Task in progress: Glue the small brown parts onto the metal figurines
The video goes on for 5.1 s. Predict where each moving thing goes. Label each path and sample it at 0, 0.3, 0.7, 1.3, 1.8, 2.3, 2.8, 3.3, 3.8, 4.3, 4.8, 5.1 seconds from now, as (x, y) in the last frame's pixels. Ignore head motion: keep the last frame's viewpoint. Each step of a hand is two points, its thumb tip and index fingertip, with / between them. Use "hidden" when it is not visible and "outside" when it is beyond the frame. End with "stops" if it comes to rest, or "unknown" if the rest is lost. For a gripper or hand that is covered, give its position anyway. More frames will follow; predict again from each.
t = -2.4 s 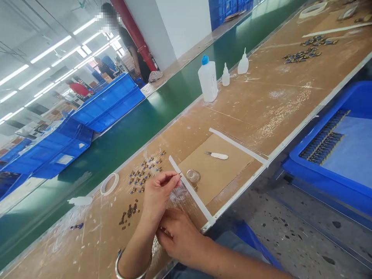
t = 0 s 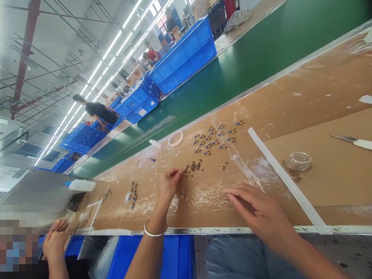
small metal figurine: (182, 172) (182, 172) (183, 171) (194, 185) (218, 209) (223, 214) (189, 153) (192, 151) stops
small brown part: hidden hidden hidden hidden hidden hidden hidden hidden hidden (188, 171) (197, 187) (205, 200)
left hand: (182, 172)/(182, 173) (182, 171)/(183, 173) (183, 171)/(183, 173) (191, 185)/(190, 183) (210, 216)/(213, 214) (212, 223)/(219, 222) (186, 154)/(186, 155) (179, 170)/(181, 171) (179, 188)/(182, 188) (184, 173)/(186, 175) (201, 202)/(205, 199) (194, 204)/(198, 200)
right hand: (232, 195)/(226, 195) (233, 195)/(226, 195) (232, 195)/(226, 195) (227, 195)/(218, 195) (227, 214)/(219, 214) (231, 217)/(222, 217) (229, 200)/(220, 198) (228, 202)/(222, 200) (226, 206)/(220, 202) (227, 204)/(221, 202) stops

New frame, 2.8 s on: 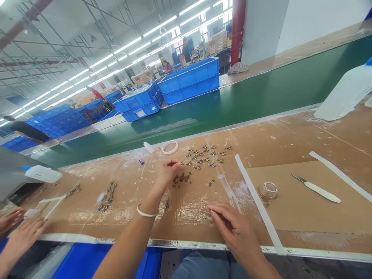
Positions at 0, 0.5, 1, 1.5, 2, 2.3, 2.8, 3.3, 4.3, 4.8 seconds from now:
small metal figurine: (167, 204) (167, 204) (167, 204) (167, 204) (167, 204) (167, 204) (167, 204) (167, 204) (166, 202) (200, 191)
small brown part: hidden hidden hidden (176, 181) (183, 197) (189, 211) stops
left hand: (181, 164)/(180, 165) (170, 178)/(172, 179) (166, 195)/(168, 197) (173, 181)/(174, 184) (187, 212)/(191, 210) (179, 213)/(184, 210) (183, 218)/(187, 212) (184, 220)/(189, 214) (164, 206)/(168, 198) (202, 194)/(198, 190)
right hand: (215, 212)/(207, 208) (213, 213)/(208, 211) (211, 217)/(206, 213) (212, 216)/(207, 213) (213, 214)/(206, 212) (212, 215)/(206, 212) (211, 216)/(205, 212) (211, 216)/(205, 213) (212, 219)/(206, 214) (216, 218)/(209, 214)

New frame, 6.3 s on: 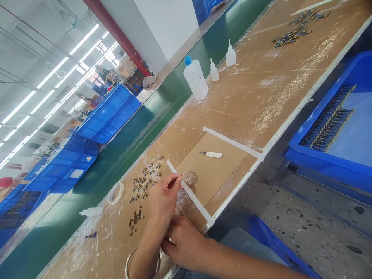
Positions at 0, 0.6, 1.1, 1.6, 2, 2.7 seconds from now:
small metal figurine: (182, 177) (149, 207) (141, 261) (142, 258) (143, 258) (133, 272)
small brown part: hidden hidden hidden hidden (149, 257) (144, 266)
left hand: (181, 178)/(181, 180) (148, 207)/(145, 205) (139, 265)/(142, 264) (141, 262)/(145, 261) (143, 260)/(147, 260) (135, 272)/(139, 267)
right hand: (162, 240)/(157, 241) (159, 237)/(154, 242) (156, 244)/(149, 247) (154, 245)/(148, 248) (154, 245)/(149, 248) (145, 262)/(138, 267)

